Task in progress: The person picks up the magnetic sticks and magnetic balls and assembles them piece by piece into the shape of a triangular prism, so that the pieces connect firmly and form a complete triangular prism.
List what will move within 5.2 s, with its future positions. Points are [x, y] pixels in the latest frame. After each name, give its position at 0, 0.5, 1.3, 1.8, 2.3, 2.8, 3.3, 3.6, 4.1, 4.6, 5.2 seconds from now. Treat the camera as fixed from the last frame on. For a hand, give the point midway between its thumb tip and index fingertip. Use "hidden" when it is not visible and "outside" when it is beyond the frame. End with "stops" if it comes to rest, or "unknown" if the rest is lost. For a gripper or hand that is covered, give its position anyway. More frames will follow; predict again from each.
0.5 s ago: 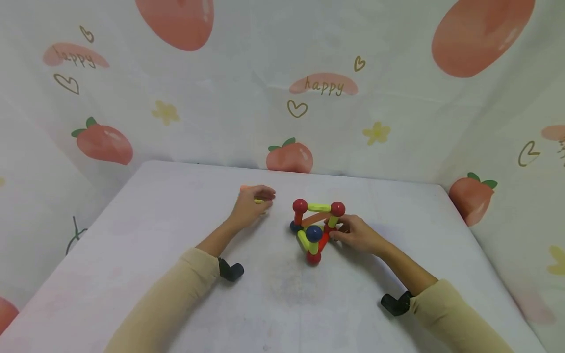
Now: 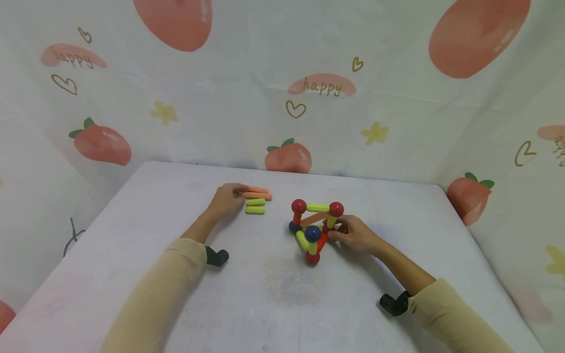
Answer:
long orange magnetic stick: [257, 196] [249, 184] [298, 235] [305, 232] stops
short lime-green magnetic stick: [255, 210] [255, 210] [255, 210] [255, 210] [255, 210] [256, 210] [265, 207] [286, 214] [306, 223] [308, 221] [304, 214]
left hand: [244, 193] [237, 182] [289, 215] [299, 208] [278, 209] [247, 208] [256, 197] [276, 199] [294, 203] [294, 207] [299, 231]

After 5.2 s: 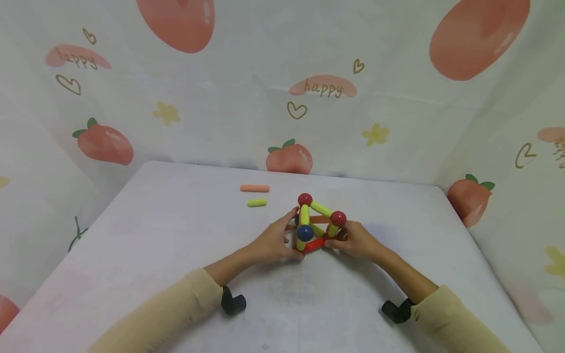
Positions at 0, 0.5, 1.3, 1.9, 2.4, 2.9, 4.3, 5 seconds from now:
long orange magnetic stick: [255, 187] [255, 187] [255, 187] [255, 187] [261, 208] [297, 236] [312, 223] [312, 223]
short lime-green magnetic stick: [305, 215] [309, 201] stops
left hand: [300, 231] [295, 222] [245, 181] [241, 184] [245, 198] [280, 225] [287, 209] [256, 191]

